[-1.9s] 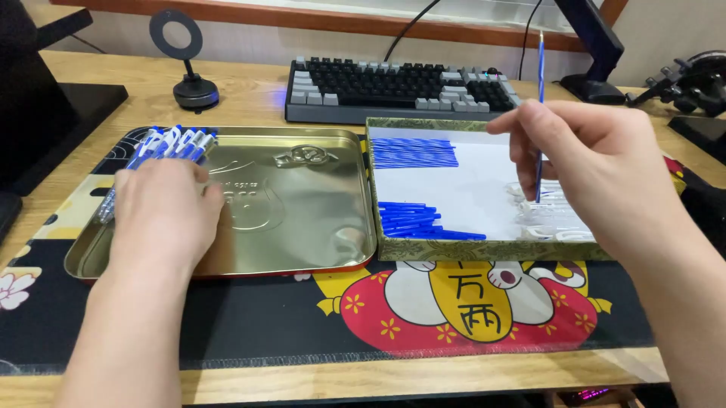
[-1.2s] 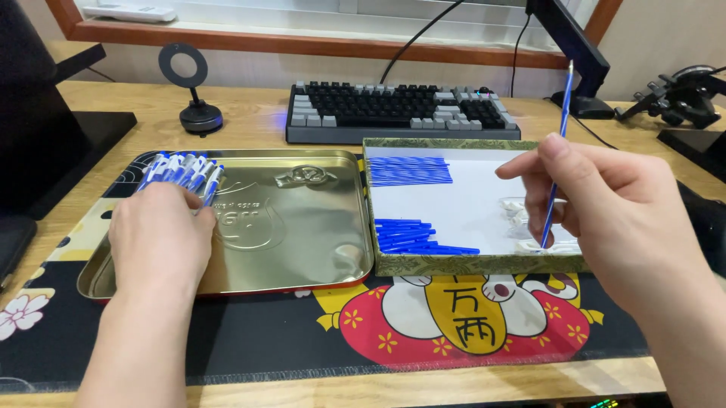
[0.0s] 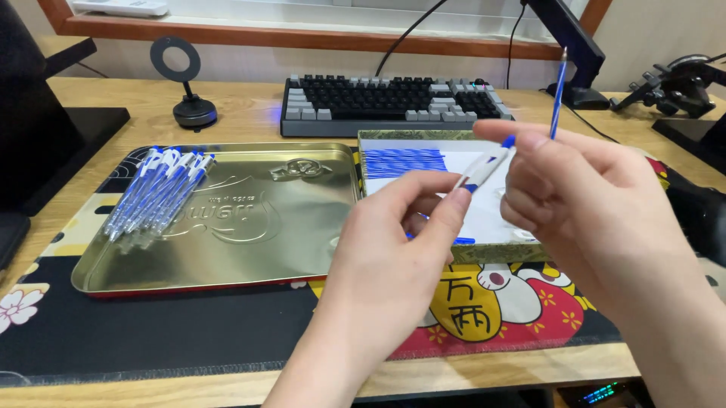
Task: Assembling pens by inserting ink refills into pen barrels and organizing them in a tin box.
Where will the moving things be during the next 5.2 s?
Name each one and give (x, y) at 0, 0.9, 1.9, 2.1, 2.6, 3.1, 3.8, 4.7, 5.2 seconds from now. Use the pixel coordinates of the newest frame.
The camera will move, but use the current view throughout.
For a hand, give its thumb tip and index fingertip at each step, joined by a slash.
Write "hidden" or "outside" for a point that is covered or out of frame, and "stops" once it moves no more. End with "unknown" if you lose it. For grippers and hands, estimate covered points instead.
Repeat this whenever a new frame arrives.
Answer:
blue ink refill: (557, 116) (515, 177) (540, 142) (565, 116) (615, 82) (550, 119) (449, 198) (498, 123) (597, 12)
clear pen barrel with white clip: (459, 190) (415, 155) (426, 185) (425, 189) (450, 185) (380, 183) (363, 212) (436, 85) (487, 13)
blue pen plunger: (508, 143) (413, 97) (430, 102) (441, 111) (493, 109) (467, 137) (395, 236) hidden hidden
blue ink refill: hidden hidden hidden hidden hidden hidden hidden (433, 92) (426, 123)
left hand: (464, 193)/(474, 196) (430, 151)/(423, 134) (443, 161)/(432, 145) (445, 169)/(432, 152) (464, 179)/(466, 166) (386, 167)/(389, 161) (354, 170)/(328, 116) (393, 177)/(393, 167) (399, 186)/(404, 169)
right hand: (524, 132)/(475, 131) (466, 151)/(433, 158) (515, 122)/(463, 149) (535, 101)/(483, 102) (513, 78)/(495, 86) (472, 139)/(458, 148) (411, 235)/(413, 244) (415, 130)/(395, 122) outside/(486, 17)

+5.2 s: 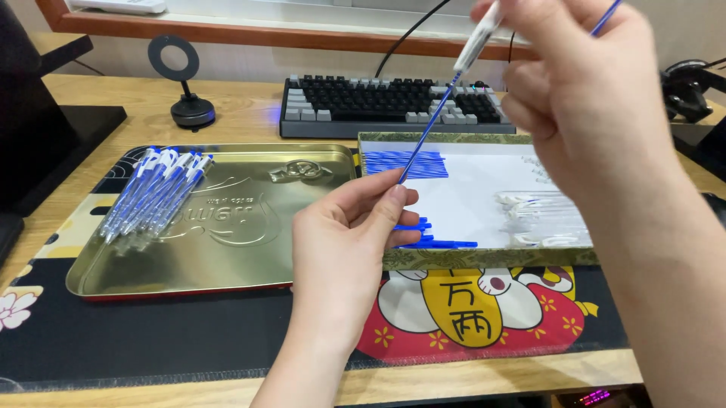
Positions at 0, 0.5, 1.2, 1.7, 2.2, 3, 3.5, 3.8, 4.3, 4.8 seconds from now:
blue ink refill: (606, 18) (546, 68) (623, 25) (574, 136) (567, 78) (417, 130) (557, 107) (661, 89) (617, 146) (605, 154)
clear pen barrel with white clip: (493, 17) (460, 41) (547, 28) (525, 55) (507, 78) (397, 146) (566, 43) (584, 118) (558, 194) (553, 196)
blue ink refill: (429, 127) (421, 117) (399, 115) (389, 112) (378, 113) (398, 169) hidden hidden hidden hidden
left hand: (401, 190)/(406, 172) (395, 190)/(397, 173) (379, 190)/(384, 175) (374, 187)/(381, 174) (387, 188)/(391, 180) (353, 169)/(369, 167) (361, 177)/(381, 172) (364, 180)/(386, 176) stops
right hand: outside/(493, 21) (459, 64)/(427, 72) (527, 51)/(528, 62) (549, 180)/(563, 185) (503, 106)/(487, 119) (396, 165)/(406, 160) (557, 36)/(529, 34) (593, 149)/(587, 151) (583, 194)/(582, 192) (582, 196)/(572, 200)

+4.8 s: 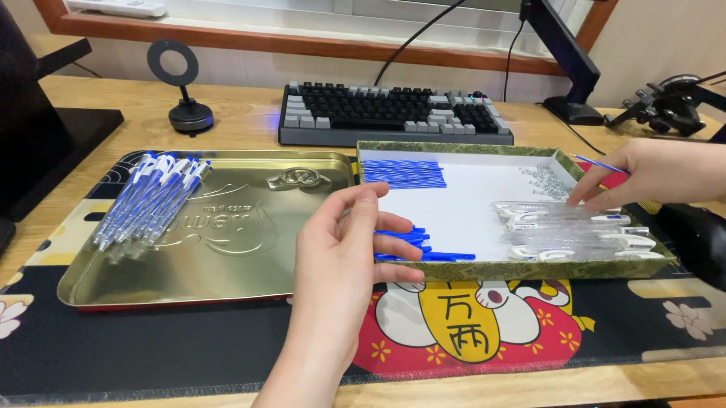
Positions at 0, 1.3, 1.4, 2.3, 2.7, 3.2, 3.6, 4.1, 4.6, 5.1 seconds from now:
blue ink refill: (605, 167) (568, 153) (564, 158) (560, 177) (572, 168) (580, 174) (560, 193) (511, 223) (557, 196) (594, 165)
clear pen barrel with white clip: hidden (200, 183) (200, 184) (458, 219) (457, 237) (445, 240) (430, 223) (412, 215) (448, 233) (465, 240)
blue pen plunger: hidden hidden hidden (546, 188) (504, 181) (400, 152) (383, 154) (355, 154) (402, 154) (426, 154)
left hand: (369, 193)/(390, 190) (189, 194)/(186, 190) (187, 197)/(183, 198) (453, 226)/(477, 206) (465, 221)/(469, 216) (434, 194)/(442, 179) (423, 191)/(412, 176) (401, 187)/(389, 174) (448, 198)/(423, 184) (472, 206)/(441, 186)
right hand: (582, 208)/(572, 211) (557, 166)/(532, 183) (555, 170)/(530, 188) (520, 189)/(491, 190) (570, 134)/(506, 149) (548, 162)/(498, 177) (512, 184)/(480, 186) (470, 218)/(445, 211) (506, 188)/(467, 193) (571, 153)/(517, 184)

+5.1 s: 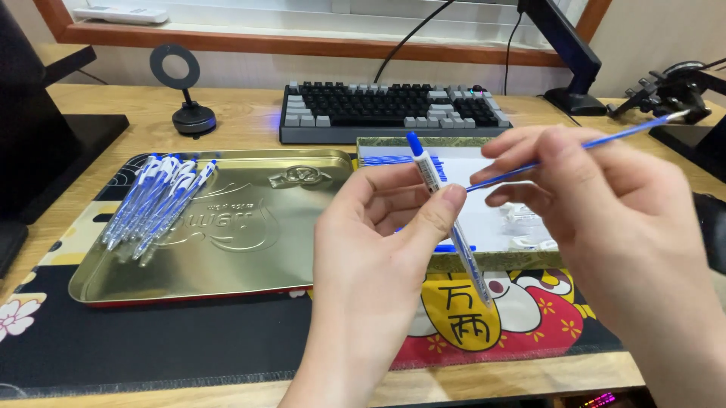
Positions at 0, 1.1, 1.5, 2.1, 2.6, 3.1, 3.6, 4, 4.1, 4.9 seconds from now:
blue ink refill: (579, 147) (665, 131) (614, 144) (453, 171) (430, 209) (462, 210) (510, 157) (529, 143) (539, 137) (674, 92)
clear pen barrel with white clip: (455, 227) (469, 227) (392, 257) (368, 249) (361, 246) (380, 214) (450, 141) (465, 129) (473, 123) (586, 114)
blue pen plunger: (414, 143) (534, 156) (515, 175) (410, 209) (385, 239) hidden hidden hidden hidden hidden
blue ink refill: hidden hidden hidden hidden hidden hidden (447, 145) (462, 134) (460, 142) (433, 163)
left hand: (459, 192)/(431, 175) (505, 220)/(490, 199) (404, 209)/(406, 204) (367, 207)/(377, 204) (357, 202)/(370, 199) (328, 177)/(311, 164) (382, 201)/(387, 202) (414, 218)/(415, 204) (416, 220)/(420, 206) (388, 215)/(396, 208)
right hand: (555, 137)/(505, 170) (555, 126)/(531, 135) (526, 142)/(519, 156) (413, 209)/(420, 214) (401, 243)/(403, 256) (399, 239)/(401, 281) (436, 164)/(417, 157) (455, 143)/(447, 149) (462, 138)/(454, 145) (592, 129)/(587, 127)

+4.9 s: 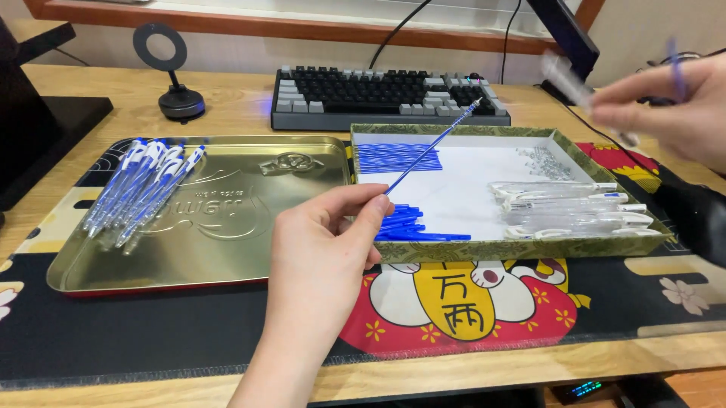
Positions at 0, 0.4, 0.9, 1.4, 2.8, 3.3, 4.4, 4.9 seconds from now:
blue ink refill: (678, 77) (640, 158) (651, 140) (533, 106) (510, 96) (424, 63) (422, 91) (506, 125)
clear pen barrel with white clip: (588, 100) (573, 202) (567, 197) hidden hidden hidden hidden hidden
blue ink refill: (431, 147) (430, 146) (434, 146) (438, 162) (425, 149) (369, 73) (394, 154) hidden
left hand: (383, 201)/(392, 194) (383, 202)/(392, 195) (385, 202)/(393, 195) (384, 207)/(396, 201) (381, 206)/(392, 204) (355, 185)/(356, 173) (341, 199)/(355, 173) (214, 198)/(191, 192)
right hand: (593, 115)/(587, 113) (603, 208)/(597, 201) (600, 177)/(601, 183) (461, 138)/(449, 155) (469, 124)/(461, 155) (373, 115)/(362, 116) (397, 110)/(408, 128) (472, 141)/(456, 159)

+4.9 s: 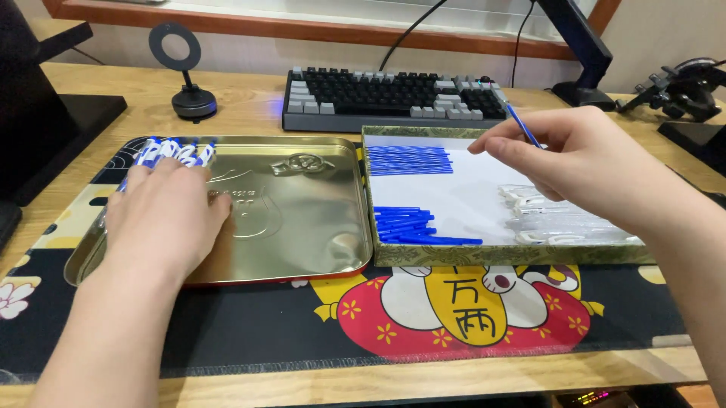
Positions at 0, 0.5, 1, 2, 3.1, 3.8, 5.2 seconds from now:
blue ink refill: (524, 128) (524, 131) (560, 134) (585, 137) (573, 165) (570, 158) (686, 125)
clear pen barrel with white clip: hidden (196, 179) (418, 168) (416, 200) (445, 158) (453, 177) (482, 212)
blue pen plunger: hidden hidden (500, 133) (433, 144) (372, 98) (415, 109) (561, 135)
left hand: (228, 196)/(205, 190) (193, 194)/(190, 184) (367, 193)/(397, 173) (424, 179)/(429, 168) (427, 128)/(418, 104) (458, 163)/(440, 130) (506, 205)/(516, 185)
right hand: (489, 143)/(472, 162) (490, 146)/(470, 165) (509, 143)/(487, 106) (582, 104)/(515, 140) (523, 149)/(497, 141) (524, 146)/(488, 150) (584, 113)/(552, 118)

